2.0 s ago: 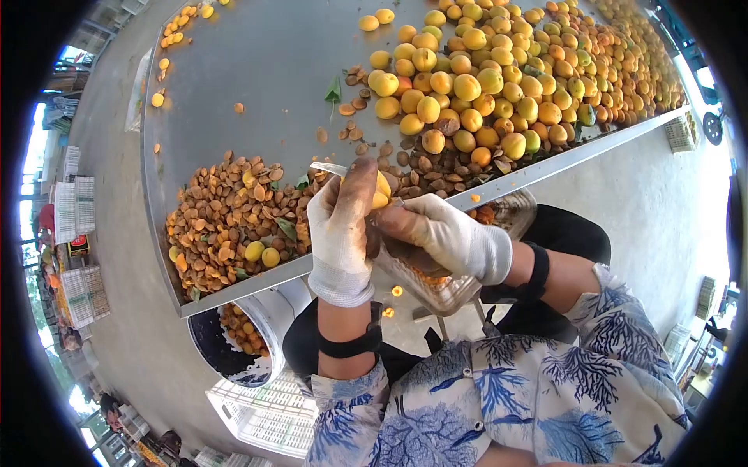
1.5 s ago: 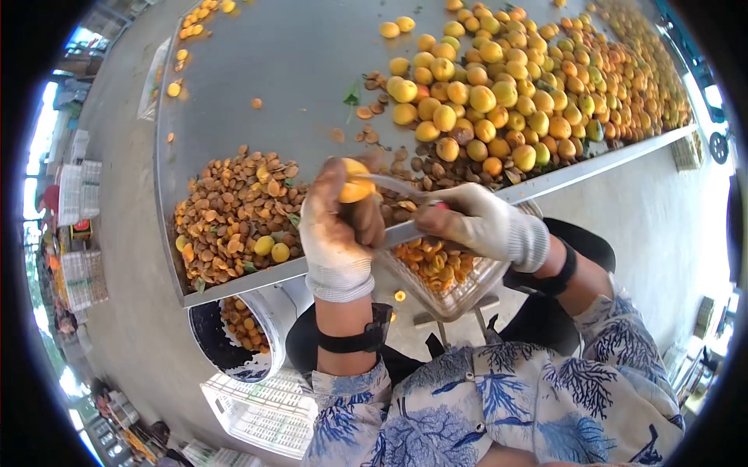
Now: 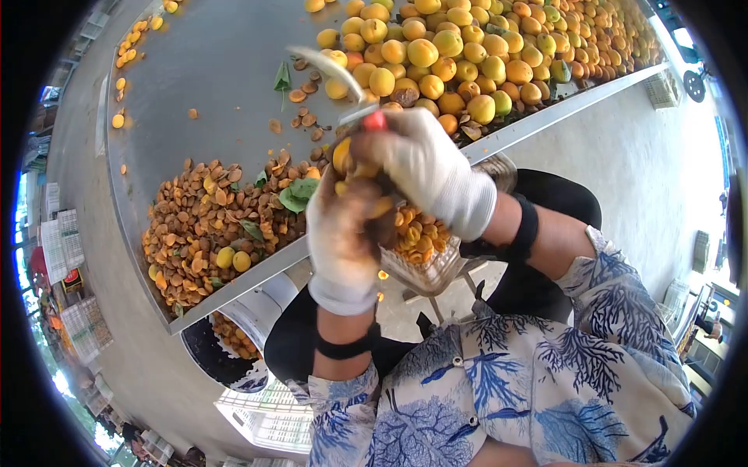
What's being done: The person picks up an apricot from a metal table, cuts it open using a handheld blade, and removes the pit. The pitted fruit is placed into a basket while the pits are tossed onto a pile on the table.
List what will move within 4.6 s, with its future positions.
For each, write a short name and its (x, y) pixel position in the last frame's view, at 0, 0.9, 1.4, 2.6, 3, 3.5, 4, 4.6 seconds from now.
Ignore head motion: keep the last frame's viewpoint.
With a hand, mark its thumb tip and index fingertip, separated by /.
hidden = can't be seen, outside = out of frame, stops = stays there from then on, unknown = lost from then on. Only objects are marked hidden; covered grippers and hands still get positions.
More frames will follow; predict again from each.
curved knife with red handle: (362, 113) (510, 43) (501, 75) (473, 64) (467, 68) (489, 65) (454, 74) (424, 111)
yellow-orange apricot: (348, 160) (409, 174) (412, 185) hidden (401, 193) (409, 183) (400, 199) (374, 189)
left hand: (346, 176)/(371, 164) (410, 194)/(404, 162) (411, 200)/(413, 174) (381, 172)/(378, 152) (362, 165)/(379, 155) (375, 159)/(377, 145) (367, 164)/(375, 153) (329, 167)/(368, 167)
right hand: (363, 148)/(360, 150) (471, 36)/(487, 106) (458, 52)/(461, 152) (423, 50)/(436, 99) (416, 61)/(439, 122) (442, 43)/(452, 110) (400, 68)/(430, 131) (378, 151)/(378, 146)

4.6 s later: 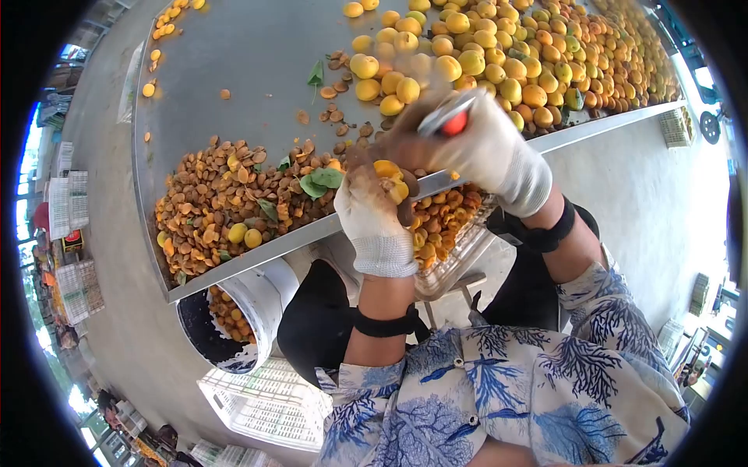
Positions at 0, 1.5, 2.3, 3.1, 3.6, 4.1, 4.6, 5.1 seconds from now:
curved knife with red handle: (444, 117) (391, 284) (389, 117) (461, 93) (410, 110) (427, 105) (415, 132) (403, 141)
yellow-orange apricot: (392, 182) hidden (408, 236) hidden hidden hidden hidden hidden
small golden apricot: (412, 121) (412, 121) (412, 121) (412, 121) (401, 125) (356, 131) (370, 120) (364, 126)
torn apricot piece with pit: hidden (429, 146) (331, 140) (275, 120) stops
left hand: (354, 157)/(388, 162) (358, 223)/(367, 206) (396, 219)/(415, 215) (483, 274)/(482, 256) (370, 188)/(375, 155) (342, 138)/(343, 106) (361, 129)/(363, 96) (354, 131)/(356, 104)
right hand: (402, 145)/(401, 142) (397, 278)/(380, 254) (385, 138)/(385, 108) (457, 120)/(461, 107) (419, 126)/(419, 112) (418, 125)/(421, 127) (410, 151)/(419, 135) (399, 156)/(408, 143)

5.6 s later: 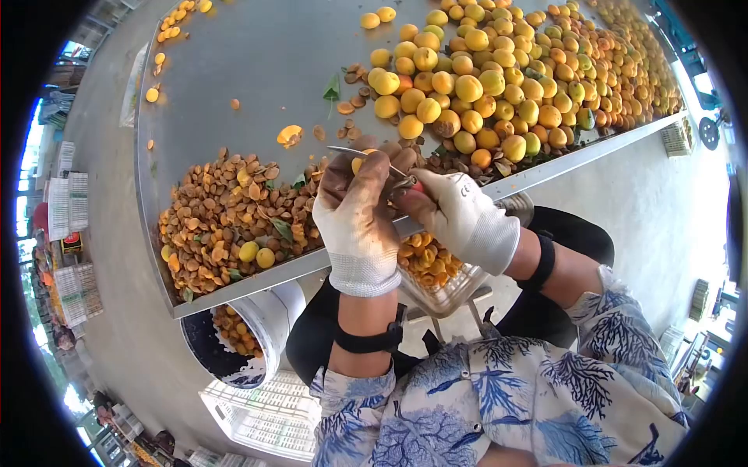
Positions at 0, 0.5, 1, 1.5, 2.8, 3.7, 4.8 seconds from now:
curved knife with red handle: (409, 181) (403, 184) (403, 168) (380, 189) (507, 131) (575, 119) (515, 65)
small golden apricot: (366, 163) (388, 167) (373, 156) (362, 168) (476, 186) (456, 182) (408, 180)
left hand: (376, 163)/(370, 145) (382, 168)/(388, 154) (360, 155)/(367, 141) (337, 159)/(360, 154) (469, 212)/(467, 185) (464, 191)/(461, 172) (411, 168)/(420, 167)
right hand: (402, 198)/(411, 196) (404, 193)/(406, 218) (396, 187)/(406, 178) (375, 205)/(382, 197) (494, 175)/(469, 168) (551, 97)/(521, 158) (498, 70)/(495, 113)

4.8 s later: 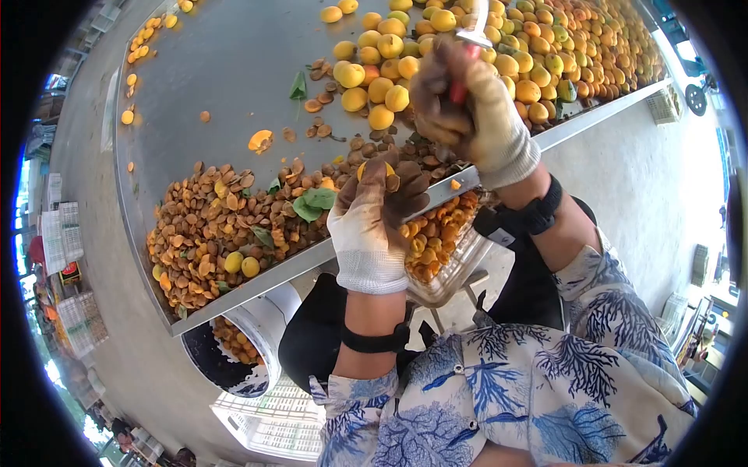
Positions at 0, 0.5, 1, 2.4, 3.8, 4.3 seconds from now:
curved knife with red handle: (475, 39) (408, 98) (446, 133) (384, 184) (389, 191) (386, 203)
small golden apricot: (375, 174) (386, 189) hidden hidden hidden hidden
small deep orange apricot: hidden hidden (454, 142) (340, 178) (342, 191) (340, 204)
left hand: (377, 161)/(389, 158) (401, 191)/(397, 175) (434, 216)/(436, 184) (314, 192)/(327, 137) (318, 206)/(349, 134) (318, 208)/(356, 146)
right hand: (457, 46)/(459, 93) (418, 116)/(423, 93) (469, 146)/(465, 127) (385, 195)/(386, 207) (387, 206)/(403, 211) (382, 225)/(400, 225)

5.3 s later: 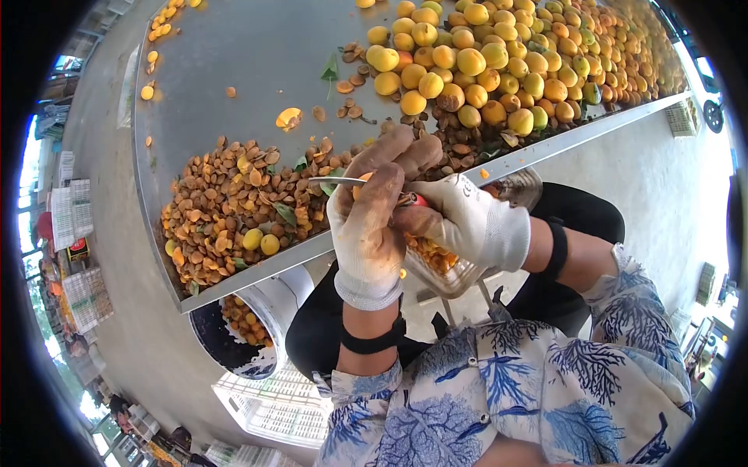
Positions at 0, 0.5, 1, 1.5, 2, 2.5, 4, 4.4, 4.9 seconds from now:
curved knife with red handle: (402, 196) (380, 207) (420, 162) (475, 182) (507, 123) (473, 129) (484, 106) (464, 122) (458, 128)
small deep orange apricot: (367, 182) (377, 182) (391, 177) (433, 185) (472, 175) (448, 163) hidden hidden hidden
large yellow blushed apricot: (521, 121) (521, 121) (521, 121) (521, 121) (521, 121) (521, 121) (498, 126) (433, 158) (380, 174)
left hand: (379, 170)/(408, 136) (368, 178)/(408, 136) (398, 185)/(411, 162) (437, 201)/(428, 155) (397, 187)/(411, 156) (436, 174)/(440, 149) (479, 188)/(473, 160) (439, 176)/(420, 137) (395, 200)/(372, 142)
right hand: (395, 222)/(412, 223) (395, 211)/(391, 245) (426, 206)/(397, 168) (449, 209)/(425, 169) (484, 181)/(458, 171) (459, 178)/(434, 156) (505, 134)/(508, 112) (460, 180)/(442, 132) (460, 142)/(454, 148)

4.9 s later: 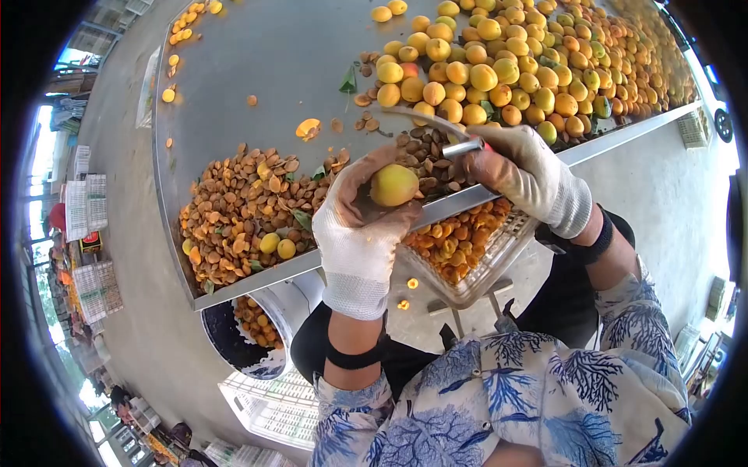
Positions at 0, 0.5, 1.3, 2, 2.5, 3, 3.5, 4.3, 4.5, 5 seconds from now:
curved knife with red handle: (466, 145) (455, 195) (441, 211) (420, 190) (397, 194) (403, 197) (393, 191) (387, 200) (398, 199) (468, 143)
large yellow blushed apricot: (394, 186) (389, 204) (387, 209) (383, 182) (361, 187) (359, 175) (348, 177) (370, 179) (378, 178) (458, 207)
left hand: (407, 211)/(387, 156) (408, 230)/(385, 172) (394, 239)/(378, 177) (390, 186)/(377, 158) (377, 172)/(364, 170) (332, 174)/(362, 155) (326, 172)/(355, 159) (339, 176)/(377, 167) (345, 175)/(385, 158) (455, 210)/(455, 182)
right hand: (467, 158)/(463, 163) (457, 211)/(466, 198) (437, 228)/(440, 225) (406, 208)/(415, 216) (402, 203)/(426, 268) (389, 215)/(399, 218) (377, 210)/(399, 213) (394, 199)/(417, 256) (393, 208)/(413, 259) (462, 194)/(448, 183)

